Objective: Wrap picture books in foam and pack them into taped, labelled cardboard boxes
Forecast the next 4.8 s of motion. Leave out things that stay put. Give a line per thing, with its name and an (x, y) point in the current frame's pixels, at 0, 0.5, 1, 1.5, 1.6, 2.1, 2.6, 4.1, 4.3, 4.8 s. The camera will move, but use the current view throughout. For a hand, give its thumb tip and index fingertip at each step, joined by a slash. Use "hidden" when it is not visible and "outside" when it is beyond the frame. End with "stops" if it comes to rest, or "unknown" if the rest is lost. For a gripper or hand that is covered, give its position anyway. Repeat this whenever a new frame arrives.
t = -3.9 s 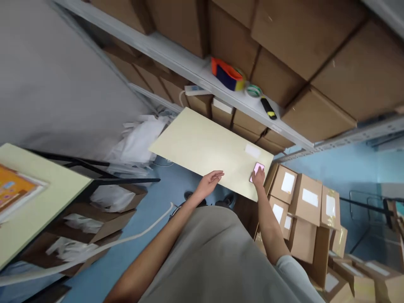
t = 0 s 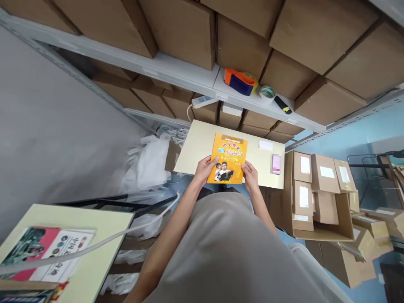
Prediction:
orange picture book: (227, 159) (228, 149) (235, 150) (230, 147) (229, 145) (235, 151) (230, 151) (239, 155) stops
left hand: (220, 158)/(220, 157) (230, 149)/(228, 147) (226, 147)/(223, 143) (231, 149)/(230, 153) (233, 152)/(233, 154) (218, 151)/(218, 150) (227, 156)/(227, 156) (236, 162)/(233, 154) (221, 154)/(212, 147) (232, 161)/(229, 158)
right hand: (241, 163)/(241, 160) (244, 150)/(243, 148) (247, 149)/(242, 150) (245, 151)/(248, 145) (237, 154)/(241, 146) (249, 151)/(245, 149) (244, 152)/(244, 149) (245, 154)/(242, 154) (250, 157)/(245, 156) (249, 155)/(249, 152)

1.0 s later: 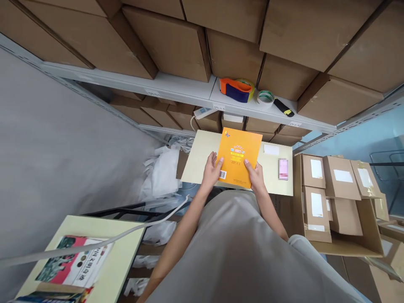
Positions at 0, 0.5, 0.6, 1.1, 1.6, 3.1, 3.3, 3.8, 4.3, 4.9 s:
orange picture book: (239, 157) (232, 157) (230, 156) (232, 163) (225, 165) (233, 170) (232, 172) (233, 169) stops
left hand: (226, 158)/(224, 153) (228, 161)/(230, 164) (231, 164)/(233, 165) (218, 163)/(219, 160) (225, 169)/(227, 167) (235, 174)/(233, 164) (220, 166)/(213, 158) (231, 173)/(230, 169) (232, 173)/(224, 161) (217, 167)/(214, 160)
right hand: (246, 159)/(243, 159) (245, 161)/(250, 153) (236, 166)/(242, 155) (248, 162)/(246, 158) (244, 162)/(246, 158) (243, 166)/(242, 164) (248, 169)/(246, 167) (249, 165)/(250, 161) (240, 163)/(240, 165) (249, 166)/(246, 164)

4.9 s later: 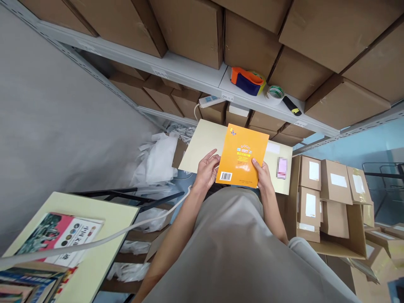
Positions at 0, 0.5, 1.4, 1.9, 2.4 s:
orange picture book: (242, 156) (243, 156) (227, 153) (233, 157) (230, 165)
left hand: (220, 157)/(217, 150) (221, 160)/(217, 150) (231, 163)/(230, 163) (217, 157)/(216, 153) (219, 158)/(210, 160)
right hand: (253, 159)/(249, 158) (253, 159)/(250, 158) (225, 165)/(228, 158) (242, 161)/(239, 160) (243, 164)/(242, 160)

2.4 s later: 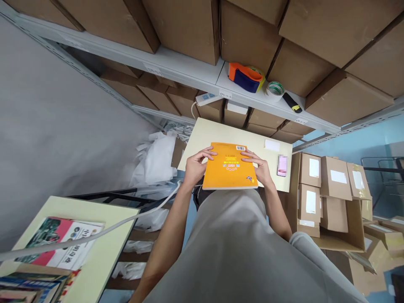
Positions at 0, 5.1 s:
right hand: (243, 165)/(243, 160) (143, 165)/(145, 166)

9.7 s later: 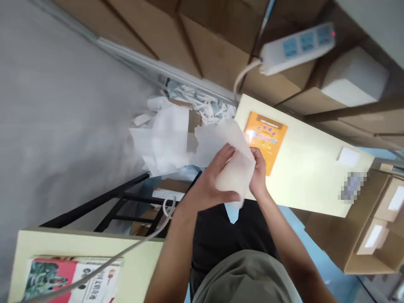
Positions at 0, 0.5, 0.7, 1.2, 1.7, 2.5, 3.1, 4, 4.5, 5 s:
orange picture book: (263, 142) (263, 142) (263, 142) (263, 142) (263, 142) (263, 142) (263, 142) (287, 160) (289, 168) (286, 166)
white translucent foam sheet: (226, 158) (322, 169) (317, 170) (307, 170) (302, 173) (306, 171) (296, 169) (305, 172) (305, 172) (309, 176)
left hand: (239, 186)/(230, 145) outside unknown
right hand: (245, 152)/(243, 156) (344, 198)/(345, 179) unknown

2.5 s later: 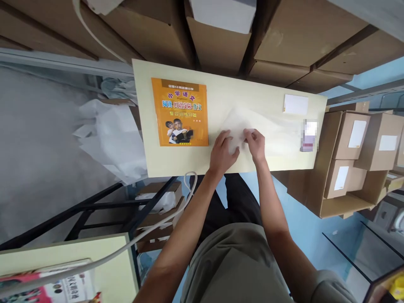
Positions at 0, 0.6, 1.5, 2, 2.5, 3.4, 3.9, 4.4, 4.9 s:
orange picture book: (181, 113) (181, 113) (189, 121) (228, 134) (229, 134) (226, 133) (193, 132) (200, 132) (232, 133)
white translucent foam sheet: (262, 135) (249, 136) (253, 135) (253, 135) (255, 137) (258, 138) (233, 138) (240, 138) (237, 133)
left hand: (237, 148)/(236, 140) (176, 133)/(167, 130) (174, 140)/(174, 145) (207, 145)/(206, 145) (199, 140)/(197, 142) (223, 139)/(210, 139) (200, 146)/(186, 142) (200, 147)/(193, 144) (220, 145)/(214, 135)
right hand: (244, 126)/(245, 136) (199, 128)/(202, 124) (217, 121)/(214, 129) (242, 132)/(243, 136) (243, 134)/(244, 130) (241, 134)/(244, 125) (205, 137)/(208, 128) (211, 133)/(208, 129) (247, 127)/(249, 135)

